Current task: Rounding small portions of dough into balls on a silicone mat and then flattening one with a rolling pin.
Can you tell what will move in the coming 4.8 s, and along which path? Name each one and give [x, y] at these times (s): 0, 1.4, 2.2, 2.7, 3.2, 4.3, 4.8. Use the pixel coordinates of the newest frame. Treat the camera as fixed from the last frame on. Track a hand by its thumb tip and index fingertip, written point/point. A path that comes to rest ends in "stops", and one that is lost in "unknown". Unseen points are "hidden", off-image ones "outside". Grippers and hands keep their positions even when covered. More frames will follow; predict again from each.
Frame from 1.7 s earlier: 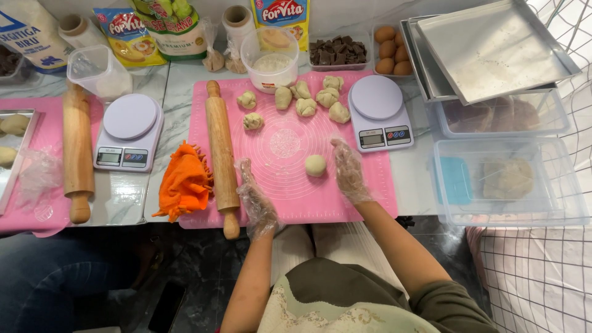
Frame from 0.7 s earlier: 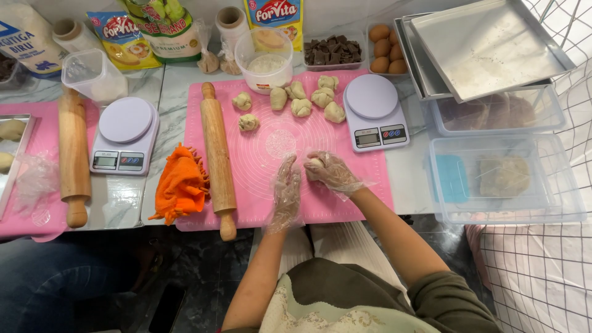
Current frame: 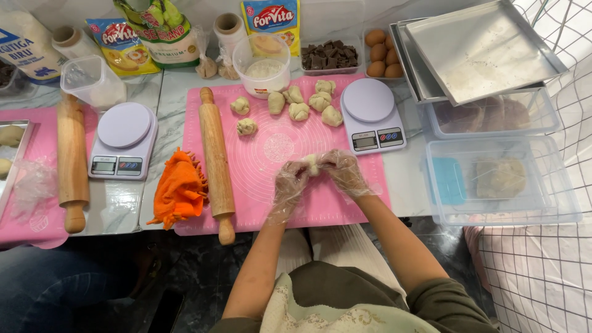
small round dough ball: [312, 165] [310, 180] [306, 177] hidden hidden [312, 171] [308, 173]
left hand: [307, 173]/[308, 163] [280, 170]/[276, 155] [278, 172]/[282, 150] [266, 190]/[273, 158] [269, 186]/[276, 158] [279, 192]/[284, 162] [268, 174]/[277, 147]
right hand: [318, 165]/[317, 162] [334, 155]/[326, 148] [327, 166]/[326, 156] [294, 180]/[293, 165] [310, 169]/[304, 157] [308, 166]/[315, 150] [329, 168]/[326, 157]

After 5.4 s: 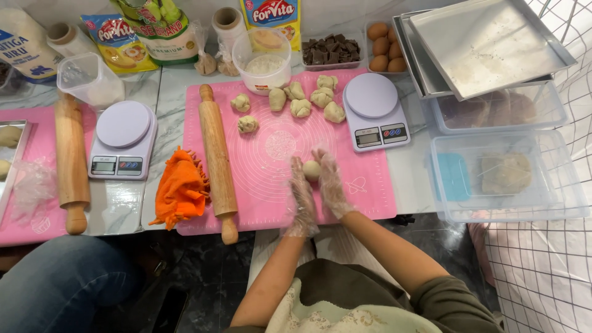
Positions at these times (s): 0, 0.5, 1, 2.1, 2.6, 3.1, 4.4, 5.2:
left hand: [319, 184]/[304, 166] [300, 176]/[289, 153] [271, 182]/[276, 158] [278, 196]/[282, 171] [277, 198]/[279, 170] [281, 182]/[271, 162] [266, 185]/[265, 162] [267, 189]/[272, 162]
right hand: [325, 158]/[318, 150] [326, 167]/[321, 156] [300, 175]/[297, 164] [308, 172]/[304, 160] [307, 182]/[303, 164] [321, 157]/[316, 151] [298, 192]/[299, 184] [296, 194]/[285, 176]

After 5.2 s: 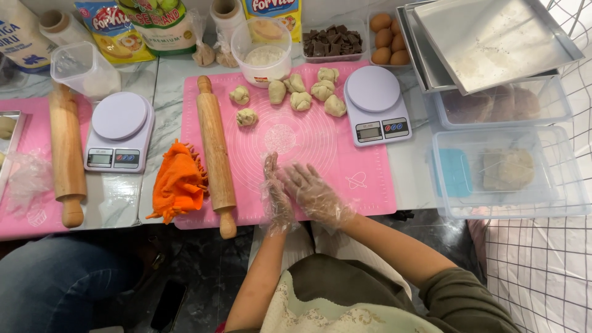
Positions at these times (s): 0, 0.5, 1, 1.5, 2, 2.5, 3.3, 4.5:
left hand: [265, 185]/[271, 157] [267, 178]/[263, 153] [288, 164]/[287, 143] [274, 159]/[280, 139] [281, 180]/[291, 155] [260, 177]/[263, 147] [287, 174]/[278, 157] [275, 181]/[279, 156]
right hand: [295, 189]/[284, 171] [316, 158]/[312, 143] [314, 169]/[305, 162] [320, 157]/[316, 141] [322, 150]/[318, 139] [311, 159]/[310, 150] [315, 161]/[307, 147] [330, 148]/[317, 138]

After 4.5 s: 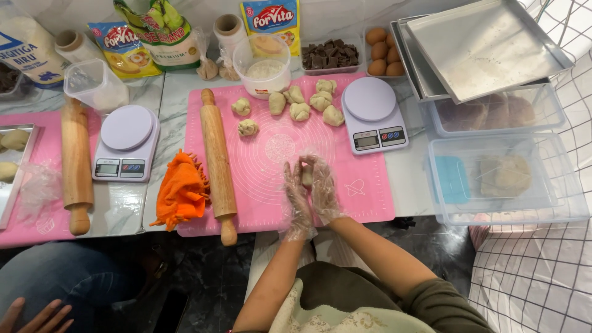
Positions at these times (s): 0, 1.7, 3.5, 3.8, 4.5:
left hand: [276, 187]/[280, 164] [266, 195]/[266, 169] [270, 182]/[272, 156] [274, 178]/[277, 153] [284, 171]/[285, 156]
right hand: [328, 155]/[316, 146] [287, 198]/[284, 185] [347, 143]/[341, 129] [333, 154]/[324, 145] [318, 164]/[316, 152]

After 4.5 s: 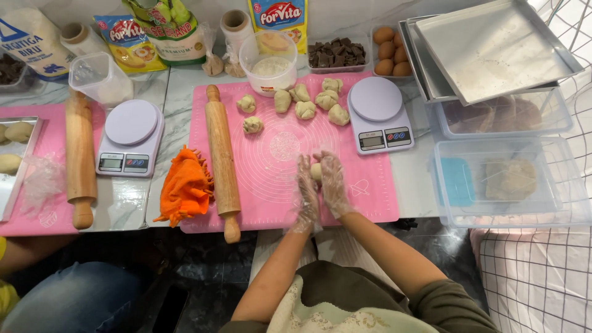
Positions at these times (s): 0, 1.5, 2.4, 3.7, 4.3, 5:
left hand: [287, 170]/[288, 154] [303, 184]/[293, 160] [307, 190]/[297, 162] [304, 189]/[301, 167] [272, 180]/[280, 152] [269, 181]/[271, 158]
right hand: [321, 163]/[320, 151] [350, 142]/[336, 133] [327, 159]/[318, 152] [326, 151]/[313, 147] [342, 147]/[327, 138] [311, 183]/[304, 167]

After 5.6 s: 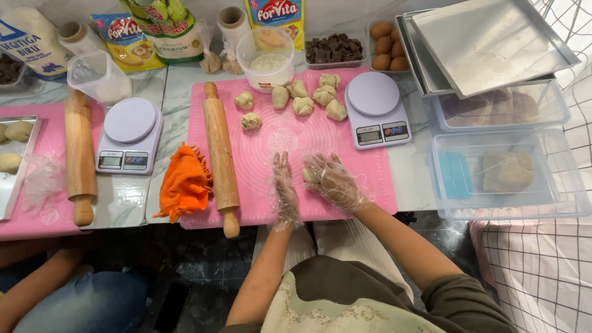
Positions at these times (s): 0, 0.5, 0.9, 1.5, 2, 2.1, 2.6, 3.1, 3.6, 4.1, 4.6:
left hand: [271, 180]/[271, 154] [296, 180]/[299, 162] [297, 178]/[293, 156] [294, 177]/[292, 156] [309, 189]/[305, 167] [313, 197]/[309, 174] [309, 198]/[303, 173] [321, 195]/[313, 168] [315, 191]/[305, 165] [305, 182]/[301, 164] [278, 190]/[285, 167]
right hand: [307, 188]/[305, 161] [329, 161]/[319, 149] [352, 139]/[335, 129] [324, 162]/[308, 158] [340, 158]/[337, 145] [336, 152]/[332, 141] [353, 134]/[336, 121] [349, 160]/[338, 147] [330, 161]/[320, 153] [349, 147]/[334, 138] [362, 139]/[336, 129]

